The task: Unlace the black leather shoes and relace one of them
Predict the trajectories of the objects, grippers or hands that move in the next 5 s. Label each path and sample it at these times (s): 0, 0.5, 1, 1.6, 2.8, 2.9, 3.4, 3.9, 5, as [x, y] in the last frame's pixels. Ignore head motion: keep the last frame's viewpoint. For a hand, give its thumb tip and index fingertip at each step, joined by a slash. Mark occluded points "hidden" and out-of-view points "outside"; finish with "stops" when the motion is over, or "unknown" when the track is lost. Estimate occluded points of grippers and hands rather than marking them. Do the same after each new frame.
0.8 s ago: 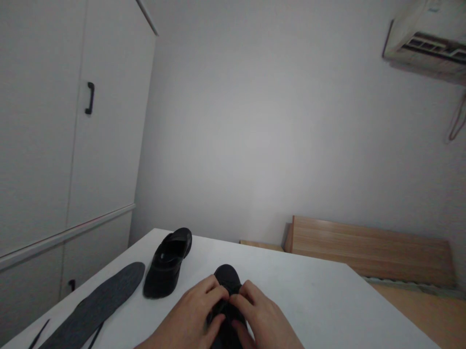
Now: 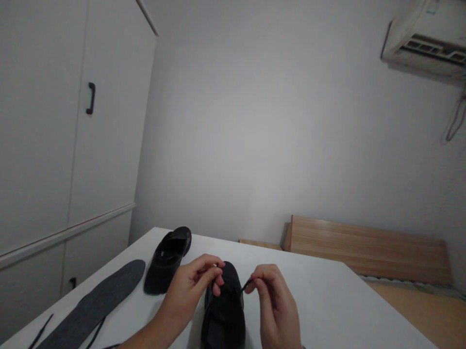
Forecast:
black shoelace: [234, 293] [235, 290] [231, 287] [226, 283] [232, 291] [233, 287] [229, 295] [226, 294] [224, 289]
left hand: [221, 267]/[223, 268] [235, 298]/[237, 302] [223, 300]/[233, 306] [219, 279]/[213, 284] [229, 287]/[227, 293] [229, 286]/[226, 294] [226, 298]/[223, 296] [216, 297]/[221, 299] [212, 285]/[207, 298]
right hand: [260, 277]/[250, 285] [246, 290]/[234, 283] [226, 290]/[223, 306] [244, 274]/[242, 284] [240, 284]/[237, 293] [249, 279]/[245, 287] [238, 289]/[234, 299] [230, 295]/[227, 295] [239, 291]/[236, 288]

